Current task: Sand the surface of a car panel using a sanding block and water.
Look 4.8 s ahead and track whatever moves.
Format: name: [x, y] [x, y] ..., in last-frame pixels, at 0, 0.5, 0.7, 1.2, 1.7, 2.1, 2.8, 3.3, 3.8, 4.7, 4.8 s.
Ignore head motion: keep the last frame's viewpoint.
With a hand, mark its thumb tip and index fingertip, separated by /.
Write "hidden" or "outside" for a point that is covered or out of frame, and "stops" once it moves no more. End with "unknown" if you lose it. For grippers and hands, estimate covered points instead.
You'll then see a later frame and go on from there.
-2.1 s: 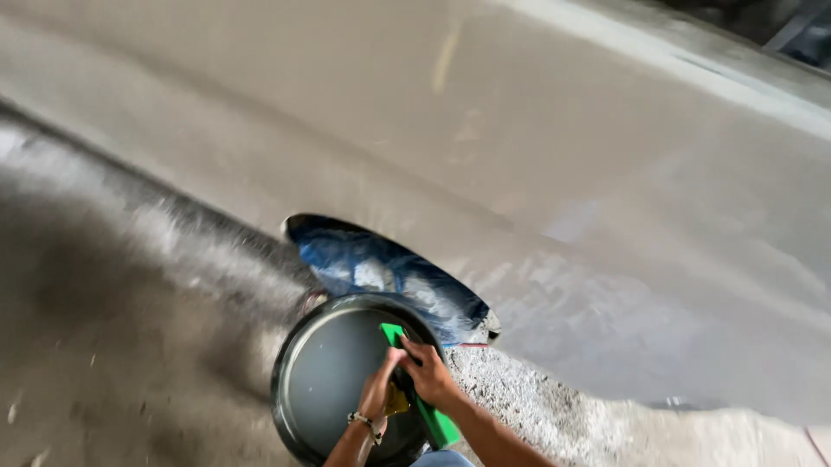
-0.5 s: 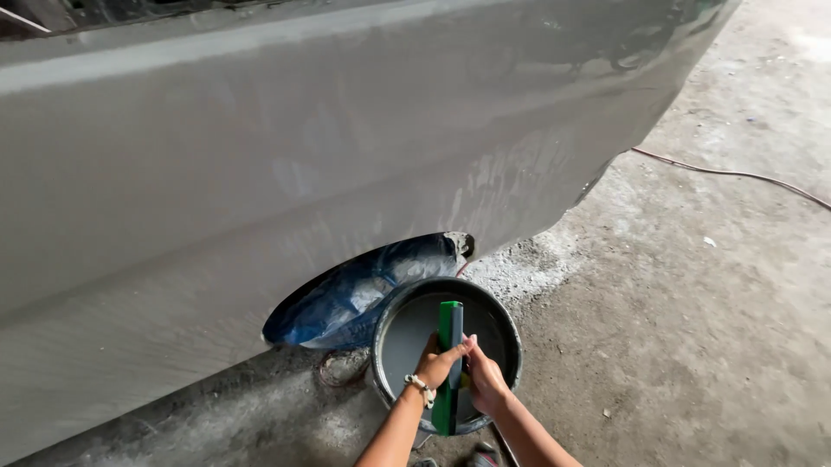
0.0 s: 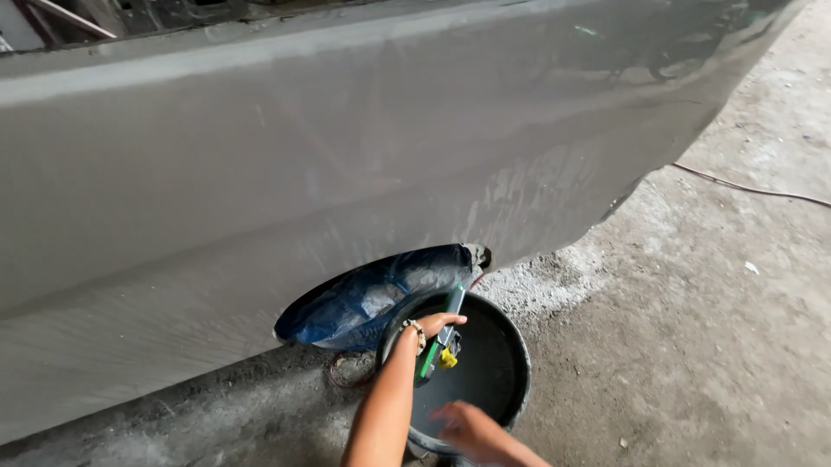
green sanding block: [440, 335] [441, 330] [442, 323] [469, 335] [450, 356] [440, 372] [444, 378] [446, 361] [457, 336] [453, 351] [454, 354]
yellow and gray cloth: [449, 352] [456, 336] [460, 328] [484, 339] [487, 346] [470, 380] [453, 347] [441, 312] [432, 315] [444, 297] [445, 295]
left hand: [464, 315]/[467, 322] [448, 297]/[455, 300] [447, 293]/[450, 298] [476, 309]/[478, 319] [457, 321]/[456, 343] [451, 364]/[428, 375] [462, 367]/[449, 373] [458, 313]/[470, 314] [437, 302]/[452, 297] [460, 305]/[468, 302] [454, 295]/[466, 295]
right hand: [445, 437]/[429, 417] outside/[399, 441] [450, 411]/[431, 386] [494, 332]/[485, 324] [483, 332]/[482, 329] [463, 387]/[471, 365] [436, 334]/[443, 337] [423, 300]/[435, 305] [410, 335]/[427, 282] [424, 292]/[436, 297] [423, 290]/[438, 296]

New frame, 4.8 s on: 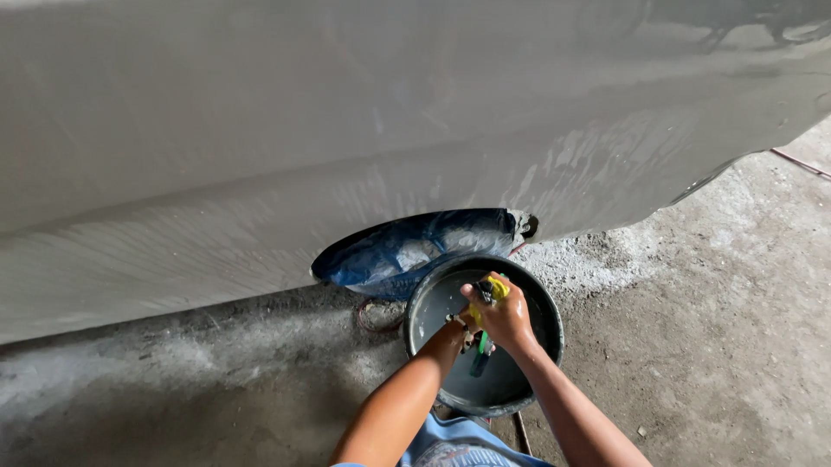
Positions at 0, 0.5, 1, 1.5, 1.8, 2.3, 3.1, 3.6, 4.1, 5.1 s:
green sanding block: [483, 345] [471, 355] [465, 342] [467, 349] [472, 349] [498, 338] [489, 340] [485, 324] [490, 320] [528, 328]
yellow and gray cloth: [486, 296] [492, 301] [513, 324] [515, 345] [515, 340] [499, 320] [525, 332] [506, 340] [511, 326] [498, 312]
left hand: [493, 286]/[506, 287] [488, 324]/[489, 311] [474, 320]/[474, 335] [472, 326]/[475, 335] [483, 324]/[483, 339] [495, 313]/[510, 310] [491, 313]/[496, 329] [484, 303]/[499, 317] [484, 295]/[512, 304] [520, 305]/[506, 307]
right hand: [463, 287]/[478, 295] [476, 289]/[486, 297] [503, 338]/[512, 310] [507, 341]/[509, 326] [501, 335]/[504, 327] [480, 310]/[494, 319] [518, 317]/[515, 315] [504, 327]/[502, 323] [525, 325]/[519, 305] [539, 314]/[536, 290]

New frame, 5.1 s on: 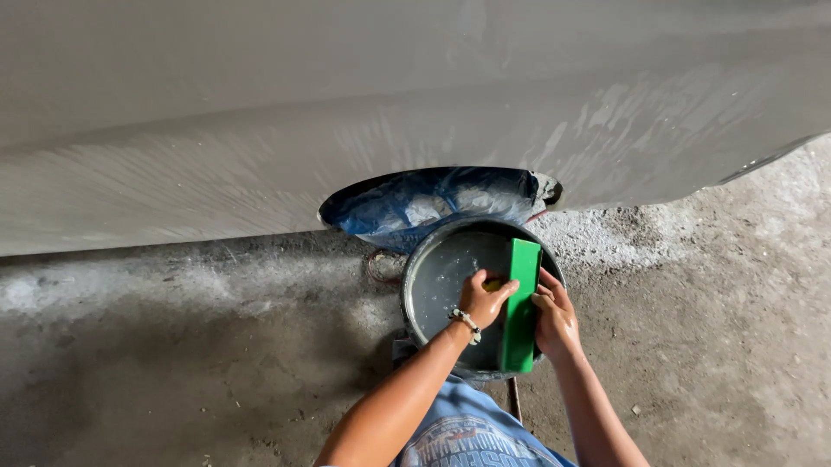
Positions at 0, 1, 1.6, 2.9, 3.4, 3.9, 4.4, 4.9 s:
green sanding block: [521, 306] [496, 322] [482, 300] [356, 208] [275, 27] [125, 7] [195, 104] [346, 276]
yellow and gray cloth: [492, 285] [521, 300] [474, 281] [295, 194] outside outside outside [360, 114]
left hand: [515, 281]/[502, 281] [529, 275]/[528, 277] [474, 273]/[475, 258] [291, 177]/[278, 176] outside outside outside [354, 122]/[367, 108]
right hand: [535, 293]/[537, 269] [517, 299]/[504, 295] [490, 279]/[479, 278] [343, 196]/[352, 165] [258, 41]/outside [105, 30]/[144, 2] [186, 113]/[211, 84] [357, 254]/[398, 248]

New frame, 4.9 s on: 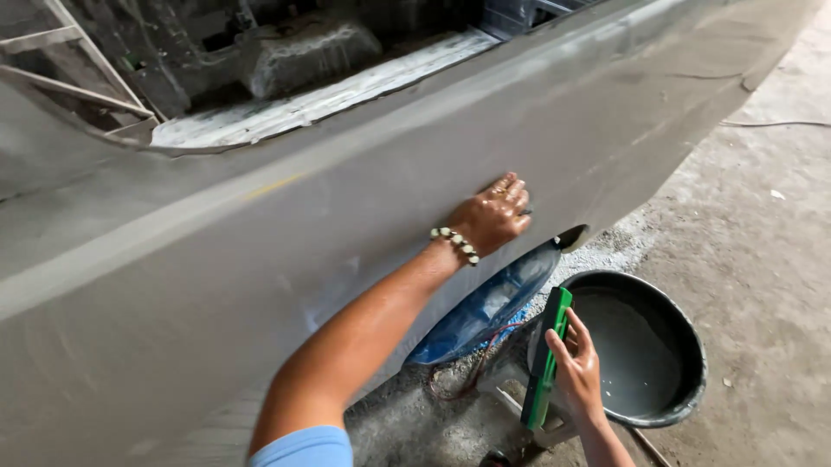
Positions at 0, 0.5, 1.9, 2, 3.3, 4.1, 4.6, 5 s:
green sanding block: [547, 358] [413, 266] [515, 153] [471, 188] [518, 192] [506, 217] [399, 289] [417, 216]
yellow and gray cloth: [519, 210] [378, 133] [431, 122] [435, 121] [411, 199] [409, 190] [399, 185] [292, 217]
left hand: [521, 219]/[520, 203] [364, 165]/[383, 145] [420, 166]/[443, 113] [418, 168]/[442, 114] [428, 238]/[421, 224] [435, 224]/[427, 207] [427, 200]/[424, 189] [309, 250]/[315, 228]
right hand: [550, 331]/[568, 306] [405, 279]/[441, 232] [499, 155]/[540, 124] [467, 185]/[504, 153] [500, 195]/[536, 175] [481, 225]/[525, 202] [442, 244]/[474, 213] [409, 222]/[446, 182]

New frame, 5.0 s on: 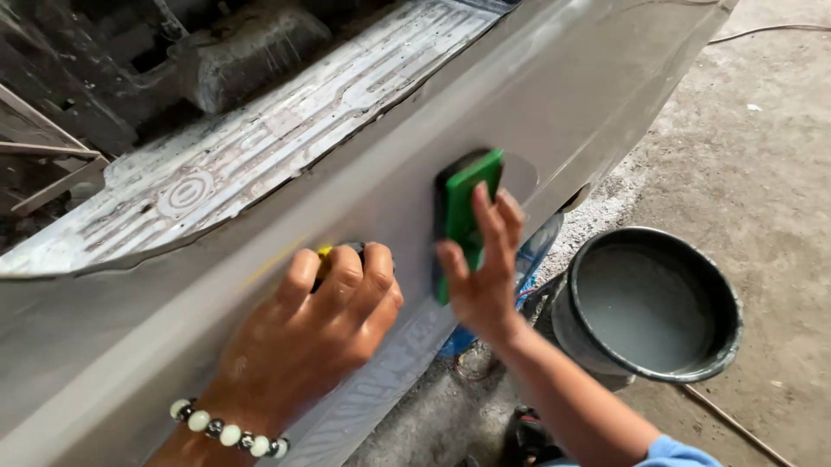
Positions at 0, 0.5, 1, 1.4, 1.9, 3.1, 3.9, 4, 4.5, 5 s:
green sanding block: [465, 223] [488, 178] [392, 315] [403, 327] [462, 285] [415, 325] [396, 298] [355, 342] [248, 418] [337, 367]
yellow and gray cloth: [335, 259] [308, 273] [302, 250] [311, 264] [320, 279] [233, 383] [102, 461] outside outside outside
left hand: [363, 295]/[365, 267] [334, 304]/[331, 291] [337, 317]/[330, 299] [360, 317]/[349, 299] [354, 322]/[340, 308] [230, 405]/[239, 388] outside/[113, 454] outside outside outside
right hand: [453, 230]/[497, 179] [457, 179]/[512, 127] [397, 297]/[430, 259] [404, 315]/[452, 272] [442, 286]/[493, 248] [401, 316]/[442, 282] [365, 297]/[422, 248] [318, 336]/[369, 289] [255, 391]/[258, 366] [319, 360]/[370, 313]

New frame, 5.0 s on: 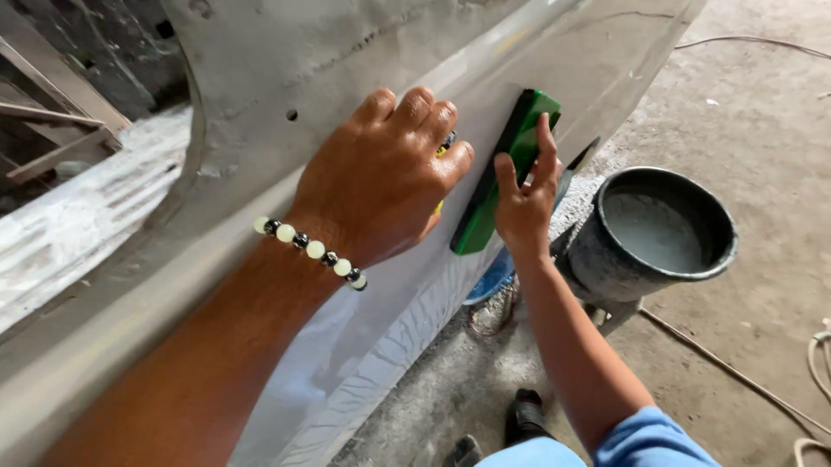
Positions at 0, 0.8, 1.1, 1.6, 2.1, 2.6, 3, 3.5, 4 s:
green sanding block: [505, 171] [512, 206] [508, 206] [492, 233] [453, 244] [487, 222] [507, 168] [440, 227] [441, 280]
yellow and gray cloth: [444, 156] [441, 187] [429, 194] [426, 185] [394, 167] [366, 203] [342, 234] [362, 275] [387, 262]
left hand: [434, 180]/[444, 153] [438, 198]/[437, 184] [430, 200]/[430, 185] [421, 197]/[428, 181] [432, 193]/[431, 174] [492, 141]/[495, 119] [354, 235]/[351, 205] [370, 257]/[369, 197] [386, 252]/[392, 199]
right hand: [492, 167]/[536, 123] [498, 200]/[536, 168] [503, 201]/[535, 173] [484, 230]/[530, 194] [446, 250]/[492, 197] [466, 223]/[513, 178] [473, 174]/[527, 122] [416, 232]/[461, 175] [434, 271]/[478, 229]

